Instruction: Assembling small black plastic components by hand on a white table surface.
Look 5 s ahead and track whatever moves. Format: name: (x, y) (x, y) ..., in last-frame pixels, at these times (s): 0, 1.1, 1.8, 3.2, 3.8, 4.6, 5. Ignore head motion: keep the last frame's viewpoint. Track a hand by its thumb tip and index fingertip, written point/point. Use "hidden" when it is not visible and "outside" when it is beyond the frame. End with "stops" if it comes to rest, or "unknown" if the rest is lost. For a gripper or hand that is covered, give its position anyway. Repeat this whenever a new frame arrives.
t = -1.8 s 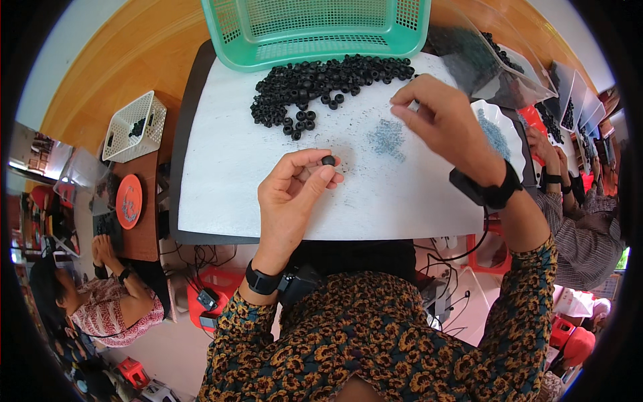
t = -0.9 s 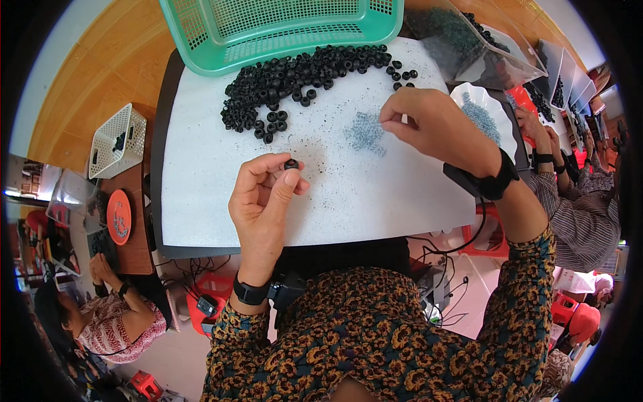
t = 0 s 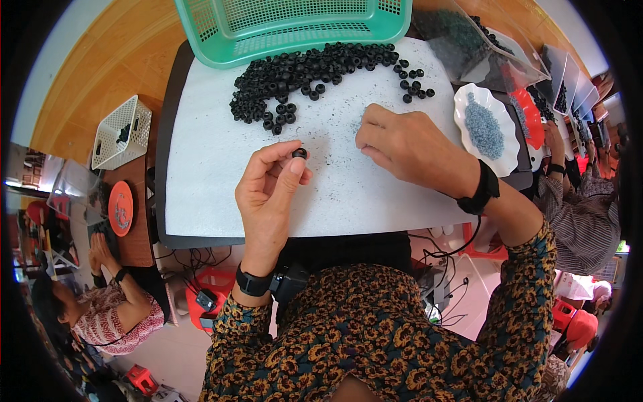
black round plastic cap: (299, 154) (305, 158) (306, 154) (319, 168) (328, 172) stops
left hand: (299, 162)/(296, 145) (307, 168)/(305, 148) (309, 164)/(306, 143) (322, 177)/(323, 161) (329, 185)/(330, 166) stops
right hand: (374, 148)/(374, 143) (380, 156)/(375, 147) (370, 167)/(367, 161) (322, 166)/(333, 162) (350, 80)/(344, 72) (376, 83)/(372, 81) (340, 88)/(340, 85)

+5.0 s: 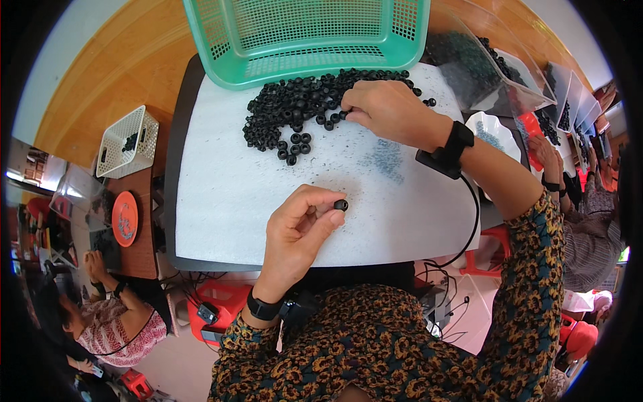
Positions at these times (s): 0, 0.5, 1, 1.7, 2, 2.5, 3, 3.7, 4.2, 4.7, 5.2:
black round plastic cap: (341, 205) (332, 194) (327, 190) (331, 191) (333, 192) (337, 196) (367, 222) hidden hidden hidden hidden
black round plastic cap: (344, 115) (344, 115) (344, 115) (344, 115) (344, 115) (344, 115) (344, 115) (344, 115) (345, 114) (340, 179) (343, 207)
small black plastic insert: hidden (350, 133) (333, 174) (335, 190) (337, 191) (341, 195) hidden hidden hidden hidden hidden
left hand: (342, 217)/(344, 199) (330, 205)/(333, 188) (323, 199)/(326, 179) (331, 197)/(333, 181) (330, 199)/(337, 183) (339, 209)/(340, 187) (364, 232)/(377, 209) (323, 191)/(319, 163) (319, 196)/(318, 169) (337, 200)/(334, 171) (342, 215)/(344, 195)
right hand: (353, 115)/(353, 112) (360, 138)/(348, 133) (345, 178)/(338, 171) (345, 194)/(345, 184) (346, 190)/(344, 189) (351, 196)/(351, 192) (377, 217)/(360, 222) (484, 35)/(451, 39) (353, 115)/(351, 103) (355, 177)/(341, 173) (354, 200)/(352, 222)

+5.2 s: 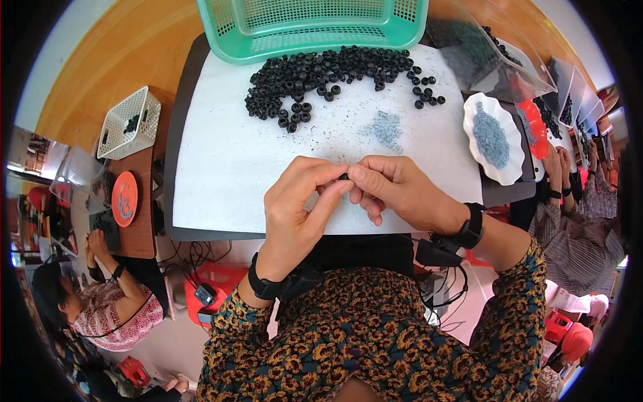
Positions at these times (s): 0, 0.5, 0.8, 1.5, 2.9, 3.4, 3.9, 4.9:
black round plastic cap: (344, 177) (334, 172) (330, 172) (331, 163) (330, 173) stops
small black plastic insert: hidden hidden hidden hidden (353, 81) (358, 122) (342, 151) (337, 170)
tiny translucent blue ring: hidden hidden hidden (334, 155) (333, 172) (335, 167) (329, 163) hidden
left hand: (342, 188)/(345, 166) (333, 183)/(334, 166) (329, 181)/(330, 165) (329, 170)/(329, 155) (331, 183)/(332, 165) (330, 177)/(330, 162) (326, 173)/(326, 158) (332, 176)/(335, 159)
right hand: (355, 171)/(352, 196) (372, 146)/(370, 140) (376, 135)/(372, 130) (346, 160)/(342, 153) (361, 84)/(360, 78) (361, 129)/(358, 125) (354, 154)/(342, 145) (354, 171)/(346, 164)

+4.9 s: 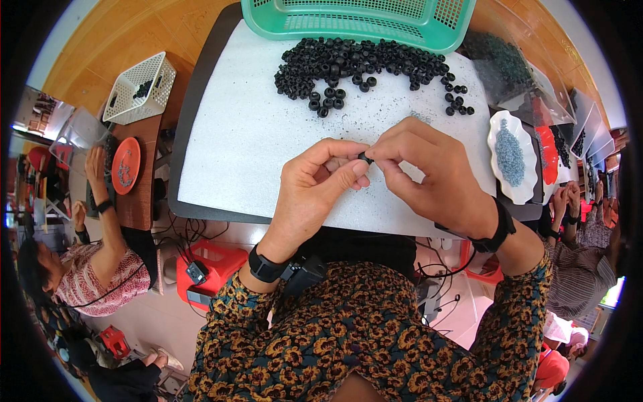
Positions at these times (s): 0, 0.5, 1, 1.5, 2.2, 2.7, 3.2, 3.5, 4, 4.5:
black round plastic cap: (364, 158) (372, 168) (395, 193) (526, 30) hidden hidden hidden hidden hidden hidden
black round plastic cap: (371, 81) (371, 81) (371, 81) (371, 81) (376, 85) (370, 118) (357, 149) (343, 145) stops
left hand: (361, 166)/(365, 149) (368, 182)/(372, 160) (388, 201)/(407, 180) (359, 171)/(366, 137) (353, 166)/(359, 145) (345, 153)/(349, 130) (351, 158)/(355, 137) (339, 155)/(340, 137) stops
right hand: (386, 164)/(382, 155) (390, 161)/(384, 158) (406, 190)/(383, 191) (546, 44)/(523, 37) (385, 90)/(383, 80) (383, 127)/(372, 102) (375, 151)/(360, 114) (426, 110)/(425, 105) (411, 134)/(410, 127) (392, 122)/(391, 116)

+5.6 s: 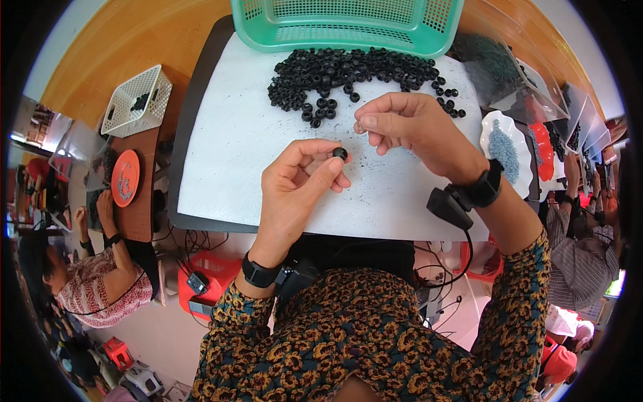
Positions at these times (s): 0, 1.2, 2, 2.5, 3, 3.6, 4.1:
black round plastic cap: (340, 154) (343, 157) (347, 169) (349, 176) (348, 175) (343, 166) (341, 158)
small black plastic insert: hidden hidden hidden hidden (373, 103) (365, 119) (349, 149)
tiny translucent blue ring: (358, 124) (347, 156) hidden hidden hidden hidden hidden
left hand: (336, 163)/(338, 148) (340, 165)/(342, 149) (343, 179)/(347, 162) (344, 185)/(350, 167) (344, 184)/(348, 167) (339, 174)/(343, 159) (336, 166)/(341, 150)
right hand: (368, 121)/(357, 123) (362, 160)/(356, 154) (398, 85)/(398, 82) (385, 85)/(383, 78) (385, 108)/(388, 99) (372, 123)/(365, 118) (358, 155)/(349, 146)

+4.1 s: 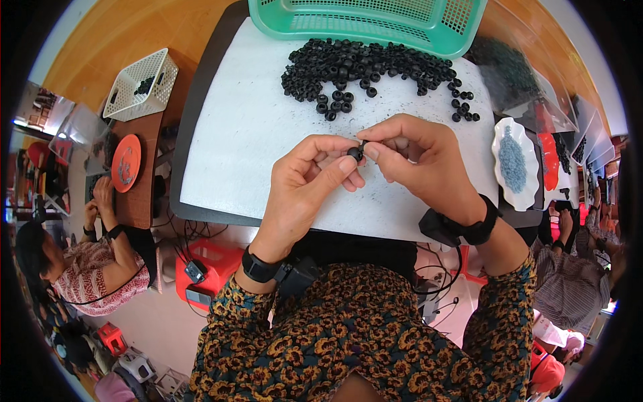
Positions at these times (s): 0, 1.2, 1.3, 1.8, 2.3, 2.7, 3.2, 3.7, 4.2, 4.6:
black round plastic cap: (355, 154) (371, 181) (377, 187) (390, 181) hidden hidden hidden hidden hidden hidden
black round plastic cap: (371, 91) (371, 91) (371, 91) (371, 91) (371, 91) (371, 91) (374, 112) (376, 148) (350, 148) (352, 147)
small black plastic insert: (364, 145) (380, 182) (385, 187) hidden hidden hidden hidden hidden hidden hidden
left hand: (349, 161)/(354, 145) (367, 193)/(374, 169) (371, 195)/(382, 173) (385, 191)/(402, 167) (408, 379)/(483, 371) unknown
right hand: (373, 151)/(364, 142) (386, 179)/(374, 182) (395, 186)/(377, 193) (403, 181)/(389, 193) (548, 46)/(528, 33) (380, 94)/(382, 95) (383, 128)/(382, 105) (387, 162)/(386, 143) (436, 109)/(434, 105) (409, 124)/(409, 121)

